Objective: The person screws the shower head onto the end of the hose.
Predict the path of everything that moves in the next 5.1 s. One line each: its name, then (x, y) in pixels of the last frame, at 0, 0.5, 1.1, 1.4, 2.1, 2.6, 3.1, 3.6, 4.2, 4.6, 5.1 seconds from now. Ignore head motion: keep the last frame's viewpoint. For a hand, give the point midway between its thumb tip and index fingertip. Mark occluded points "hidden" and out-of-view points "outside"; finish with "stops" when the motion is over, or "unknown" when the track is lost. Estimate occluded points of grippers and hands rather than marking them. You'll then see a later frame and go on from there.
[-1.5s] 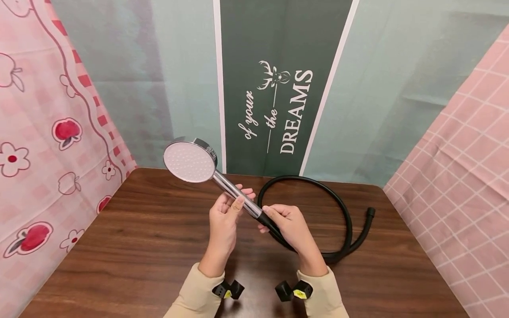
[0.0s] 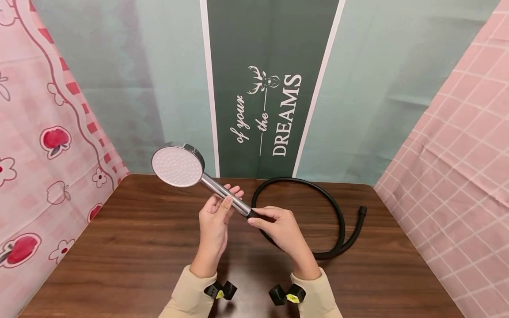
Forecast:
chrome shower head: (195, 172) (194, 164) (195, 165) (196, 169) (198, 174) (198, 179) (199, 181) (201, 187) (202, 194) (203, 198) (203, 198)
left hand: (235, 191) (231, 182) (227, 181) (226, 184) (227, 190) (227, 195) (226, 196) (227, 202) (226, 208) stops
right hand: (253, 218) (248, 207) (241, 203) (239, 205) (238, 211) (237, 214) (237, 215) (237, 220) (237, 223) stops

